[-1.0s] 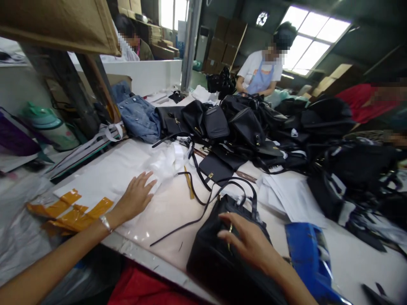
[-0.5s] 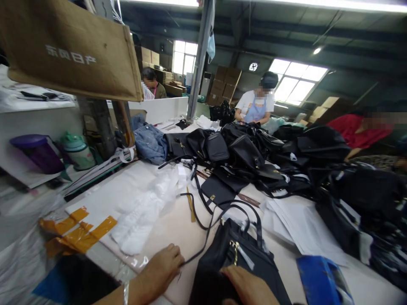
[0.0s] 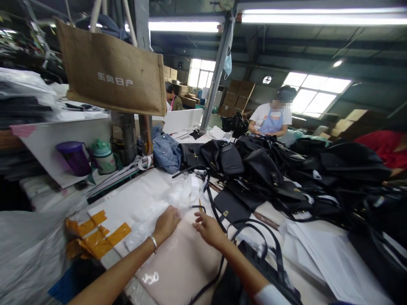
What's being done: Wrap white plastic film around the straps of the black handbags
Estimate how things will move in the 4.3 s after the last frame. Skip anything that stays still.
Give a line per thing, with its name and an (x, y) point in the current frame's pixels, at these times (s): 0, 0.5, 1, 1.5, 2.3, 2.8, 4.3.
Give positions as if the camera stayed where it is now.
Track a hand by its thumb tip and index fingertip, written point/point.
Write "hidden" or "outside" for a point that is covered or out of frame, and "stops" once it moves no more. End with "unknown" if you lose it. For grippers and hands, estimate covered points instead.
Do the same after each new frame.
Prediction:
translucent plastic strap sleeve: (178, 203) (174, 206) (177, 208) (196, 234) (187, 236) hidden hidden
translucent plastic strap sleeve: hidden hidden hidden hidden (159, 238) (154, 257) (154, 259)
left hand: (181, 218)/(179, 216) (163, 197)/(163, 200) (167, 203)/(165, 205) (167, 211)/(166, 214) (167, 231)/(172, 224) (150, 250)/(160, 242) (158, 247)/(162, 248)
right hand: (198, 224)/(197, 215) (202, 210)/(196, 209) (191, 212)/(184, 205) (200, 225)/(198, 228) (188, 236)/(183, 235) (161, 261)/(164, 256) (165, 260)/(163, 260)

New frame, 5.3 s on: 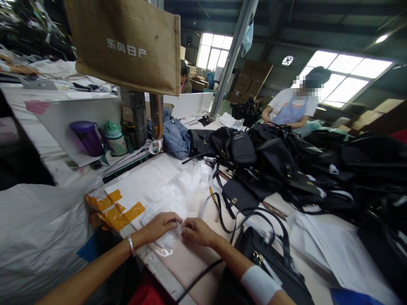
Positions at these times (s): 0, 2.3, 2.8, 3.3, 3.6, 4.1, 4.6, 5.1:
translucent plastic strap sleeve: (173, 234) hidden hidden (173, 234) (181, 229) (179, 231) (177, 230) (175, 229)
right hand: (186, 231)/(183, 233) outside unknown

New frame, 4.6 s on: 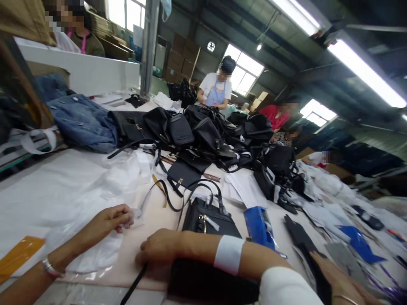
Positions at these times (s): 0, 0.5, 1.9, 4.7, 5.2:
translucent plastic strap sleeve: (112, 240) (109, 240) (108, 241) hidden (118, 217)
right hand: (149, 267)/(147, 263) (162, 209)/(164, 213) (162, 212)/(165, 215) (161, 229)/(159, 219) (153, 197)/(146, 191)

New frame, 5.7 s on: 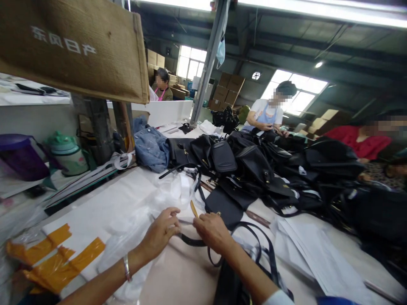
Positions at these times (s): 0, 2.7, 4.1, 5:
black handbag with gold zipper: (248, 281) (248, 281) (248, 281) (244, 301)
translucent plastic strap sleeve: (159, 233) outside outside outside
right hand: (196, 225)/(198, 227) outside outside outside

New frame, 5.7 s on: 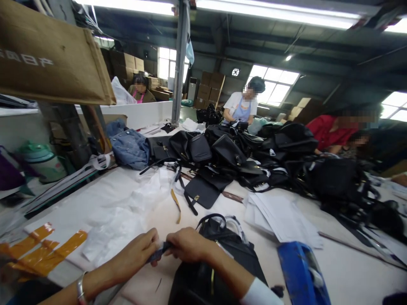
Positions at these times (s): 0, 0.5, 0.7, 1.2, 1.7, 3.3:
black handbag with gold zipper: (219, 271) (214, 270) (212, 270) (215, 271) (212, 265) (209, 273)
translucent plastic strap sleeve: (157, 253) (170, 246) (178, 240) (190, 232) (196, 225) (174, 244)
left hand: (160, 240)/(155, 252) (175, 232)/(172, 238) (183, 228)/(180, 234) (194, 223)/(193, 227) (198, 217)/(196, 221) (216, 225)/(214, 221)
right hand: (171, 254)/(174, 249) (187, 242)/(185, 240) (191, 236)/(192, 237) (200, 232)/(199, 223) (209, 225)/(207, 218) (214, 228)/(214, 224)

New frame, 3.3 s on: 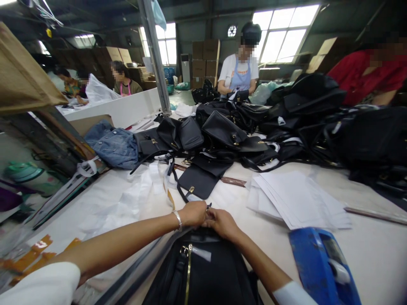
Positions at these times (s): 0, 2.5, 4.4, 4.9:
black handbag with gold zipper: (202, 273) (204, 286) hidden (177, 288)
small white wrapping sheet: hidden (262, 201) (269, 197) (228, 222)
left hand: (208, 219)/(206, 215) (173, 261)/(177, 242) unknown
right hand: (206, 223)/(207, 217) (235, 260)/(235, 246) (265, 212)/(260, 208) (248, 219)/(246, 214)

